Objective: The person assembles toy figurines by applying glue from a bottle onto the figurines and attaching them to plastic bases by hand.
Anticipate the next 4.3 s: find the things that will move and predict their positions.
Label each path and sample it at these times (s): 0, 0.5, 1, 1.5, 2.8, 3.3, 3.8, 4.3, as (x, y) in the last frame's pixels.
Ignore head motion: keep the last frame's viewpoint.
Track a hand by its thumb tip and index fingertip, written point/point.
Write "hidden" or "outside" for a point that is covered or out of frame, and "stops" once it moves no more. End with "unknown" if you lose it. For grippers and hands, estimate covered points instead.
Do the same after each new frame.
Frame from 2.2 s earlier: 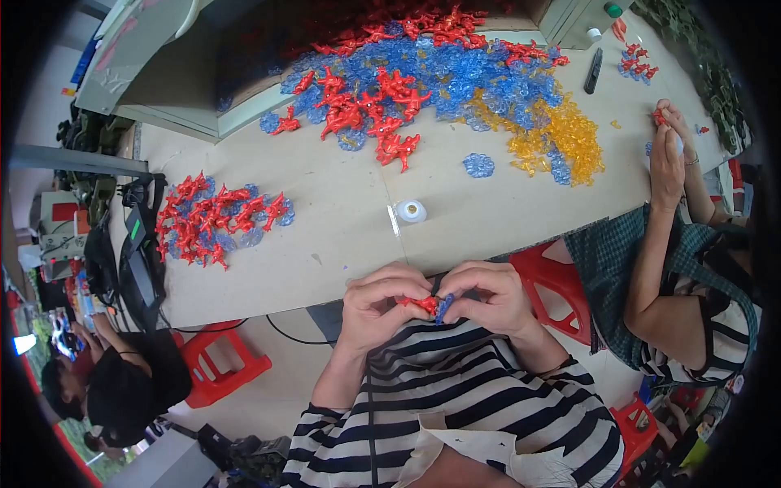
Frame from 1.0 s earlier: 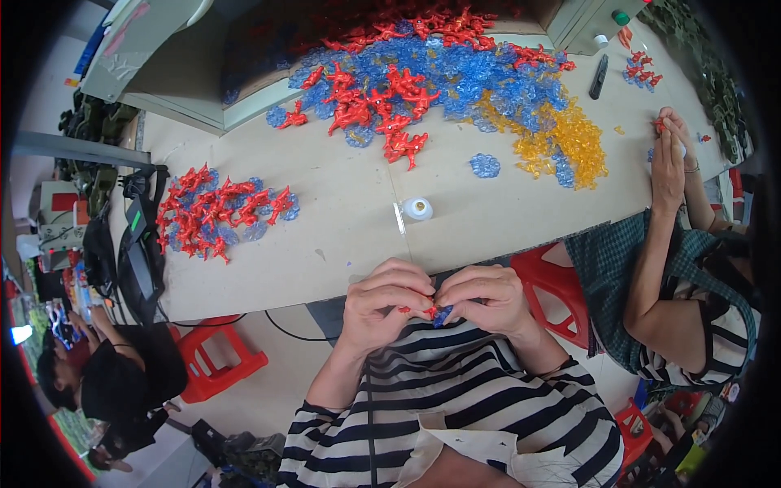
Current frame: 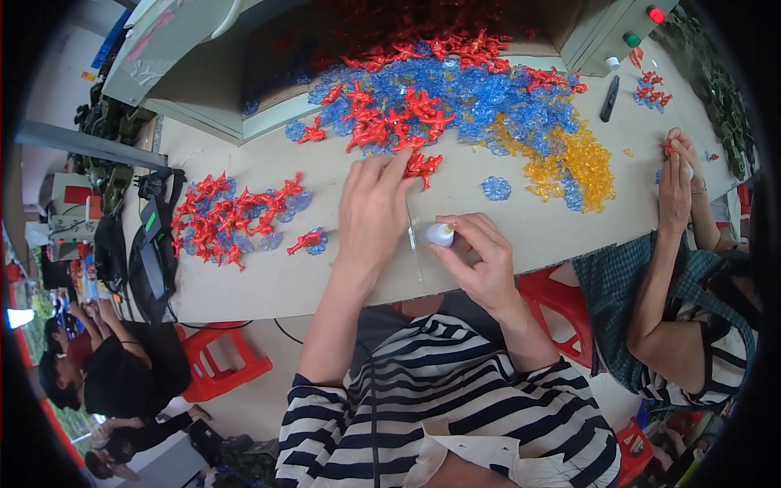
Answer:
white glue bottle with yellow nozzle: (441, 234) (480, 236) (473, 291) (467, 299) (481, 296) (419, 208) stops
red toy figurine: hidden (414, 230) (397, 280) (395, 284) (399, 281) (392, 289) (396, 287) (420, 301)
red toy figurine: (423, 167) (448, 227) (445, 234) stops
translucent blue plastic base: hidden hidden hidden hidden hidden hidden (469, 156) (449, 299)
left hand: (405, 183)/(402, 158) (410, 234)/(413, 210) (388, 288)/(394, 259) (381, 286)/(395, 268) (387, 292)/(402, 266) (384, 296)/(392, 276) (388, 295)/(395, 278) (408, 303)/(424, 288)
right hand: (440, 248)/(443, 222) (466, 249)/(473, 221) (455, 301)/(466, 265) (450, 308)/(458, 277) (465, 309)/(472, 278) (420, 224)/(421, 195) (488, 168)/(489, 159) (454, 308)/(443, 284)

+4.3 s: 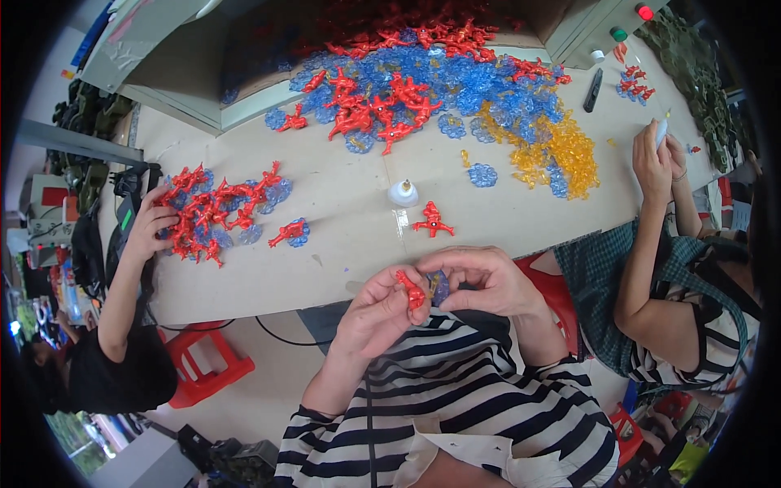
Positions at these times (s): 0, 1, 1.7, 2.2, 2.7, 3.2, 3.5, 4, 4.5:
white glue bottle with yellow nozzle: (404, 193) (404, 193) (404, 193) (404, 193) (404, 193) (404, 195) (483, 193) (492, 275) (477, 280)
red toy figurine: (411, 290) (418, 298) (413, 313) (420, 306) (411, 309) (321, 238) (307, 239) stops
red toy figurine: (432, 222) (432, 222) (432, 222) (432, 222) (432, 222) (432, 222) (435, 221) (399, 269) (403, 270)
translucent blue plastic base: (438, 288) (441, 300) (430, 331) (440, 317) (430, 316) (360, 267) (317, 236) stops
left hand: (397, 293)/(414, 277) (419, 305)/(411, 301) (417, 319)/(412, 319) (425, 308)/(424, 307) (411, 307)/(412, 307) (333, 240)/(321, 217) (447, 233)/(430, 207) (393, 275)/(398, 242) (396, 277)/(401, 239)
right hand: (444, 298)/(432, 273) (440, 300)/(437, 284) (428, 328)/(435, 314) (432, 317)/(437, 301) (424, 316)/(427, 300) (406, 211)/(409, 177) (470, 206)/(478, 177) (471, 287)/(479, 254) (459, 289)/(467, 259)

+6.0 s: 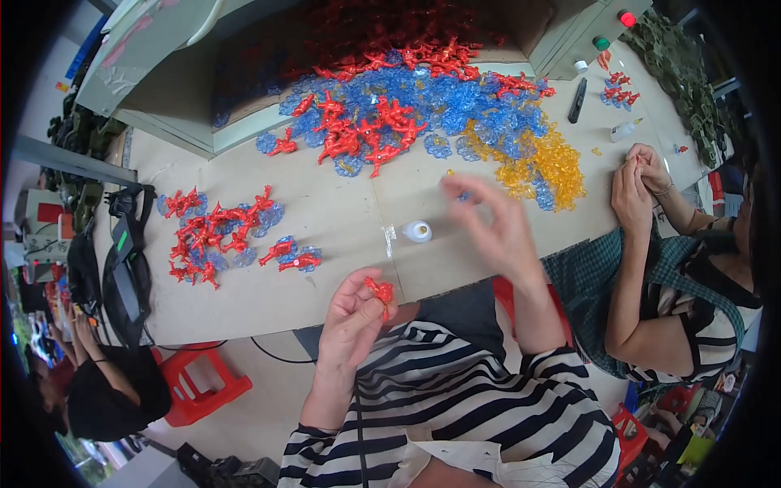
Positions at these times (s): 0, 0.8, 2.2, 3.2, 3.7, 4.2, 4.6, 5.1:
white glue bottle with yellow nozzle: (417, 232) (417, 232) (417, 232) (417, 232) (417, 232) (417, 232) (417, 232) (456, 245)
red toy figurine: (381, 293) (419, 299) (417, 317) (405, 319) (407, 324) (376, 336) (276, 279) (276, 279)
translucent blue plastic base: (437, 145) (444, 288) (438, 320) (416, 342) (424, 347) (398, 338) (283, 280) (283, 280)
left hand: (375, 303)/(376, 269) (412, 309)/(422, 277) (422, 327)/(415, 317) (410, 327)/(399, 324) (411, 335)/(410, 334) (379, 339)/(377, 331) (279, 280)/(260, 265) (389, 175)/(388, 154)
right hand: (454, 209)/(449, 188) (447, 309)/(437, 275) (438, 321)/(437, 307) (419, 349)/(428, 330) (424, 347)/(430, 331) (410, 350)/(417, 321) (420, 248)/(433, 216) (439, 254)/(452, 224)

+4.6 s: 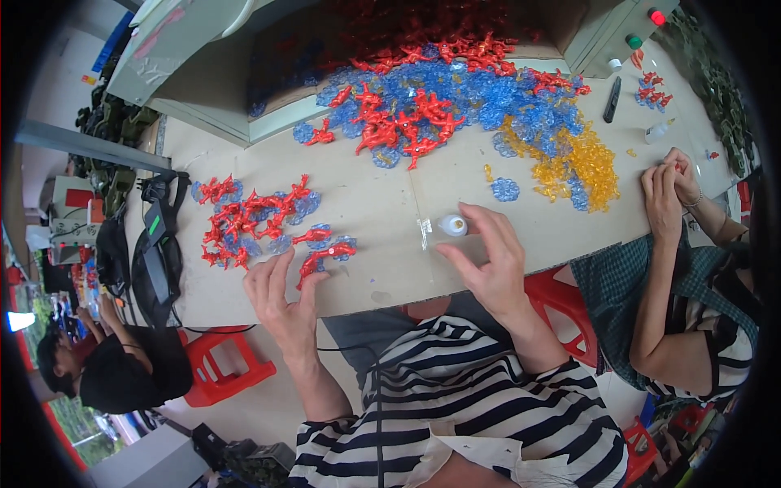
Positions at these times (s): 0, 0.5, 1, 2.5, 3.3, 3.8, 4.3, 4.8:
white glue bottle with yellow nozzle: (453, 226) (487, 240) (498, 296) (491, 311) (446, 229) stops
red toy figurine: hidden (426, 158) (415, 282) (423, 294) (408, 296) (410, 293) (428, 297) (435, 299)
translucent blue plastic base: hidden hidden hidden hidden (503, 145) (495, 162) (481, 236) (455, 283)
left hand: (310, 269)/(292, 253) (422, 168)/(421, 148) (415, 292)/(417, 272) (429, 306)/(424, 281) (411, 305)/(405, 283) (408, 299)/(410, 278) (426, 300)/(431, 277) (437, 306)/(438, 289)
right hand: (451, 242)/(466, 211) (470, 249)/(483, 219) (478, 308)/(492, 272) (472, 319)/(479, 289) (457, 242)/(457, 215) (506, 168)/(501, 149) (486, 256)/(478, 220) (462, 301)/(452, 268)

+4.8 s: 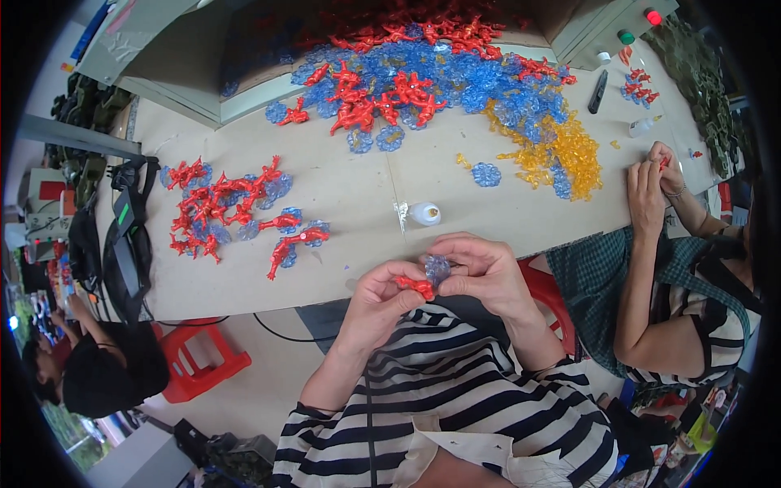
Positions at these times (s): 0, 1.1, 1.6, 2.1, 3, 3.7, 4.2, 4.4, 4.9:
white glue bottle with yellow nozzle: (425, 213) (425, 213) (425, 213) (425, 213) (428, 214) (471, 222) (471, 288) (465, 284) (477, 279)
red toy figurine: (415, 287) (423, 300) (423, 320) (414, 317) hidden (294, 206) stops
translucent blue plastic base: (437, 270) (445, 302) (441, 327) (435, 320) hidden (302, 204) stops
red toy figurine: hidden hidden hidden hidden hidden (390, 195) (377, 258) (383, 260) (385, 261)
left hand: (417, 295)/(418, 276) (423, 299)/(425, 293) (421, 315)/(424, 314) (408, 310)/(417, 310) (328, 192)/(320, 160) (391, 197)/(383, 184) (383, 265)/(374, 245) (388, 269)/(381, 250) (388, 268)/(383, 251)
right hand: (443, 289)/(432, 254) (442, 305)/(443, 287) (440, 329)/(442, 314) (429, 324)/(432, 308) (424, 233)/(432, 201) (457, 234)/(463, 210) (449, 298)/(462, 262) (448, 294)/(458, 260) (458, 288)/(467, 256)

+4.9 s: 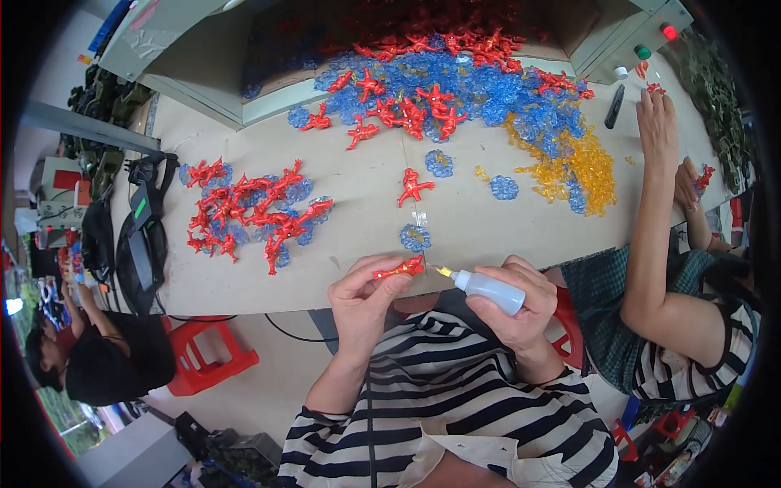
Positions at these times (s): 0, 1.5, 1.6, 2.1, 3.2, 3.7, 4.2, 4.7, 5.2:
white glue bottle with yellow nozzle: (491, 290) (483, 290) (499, 273) (450, 222) stops
red toy figurine: (402, 268) (392, 273) (385, 272) (391, 284) (358, 304) (392, 299) (422, 307) (427, 308) (429, 303)
translucent blue plastic base: (415, 237) (415, 237) (415, 237) (415, 237) (402, 258) (423, 299) (457, 312) (455, 310) (453, 306)
left hand: (404, 276)/(400, 259) (396, 280)/(388, 264) (393, 278)/(384, 261) (354, 269)/(383, 273) (346, 306)/(352, 291) (383, 301)/(388, 290) (423, 315)/(411, 310) (424, 313)/(420, 312) (425, 305)/(422, 307)
right hand: (472, 299)/(482, 268) (466, 296)/(475, 267) (478, 284)/(487, 253) (460, 233)/(471, 207) (406, 268)/(403, 242) (433, 311)/(419, 283) (458, 317)/(455, 299) (458, 311)/(453, 296) (448, 312)/(449, 292)

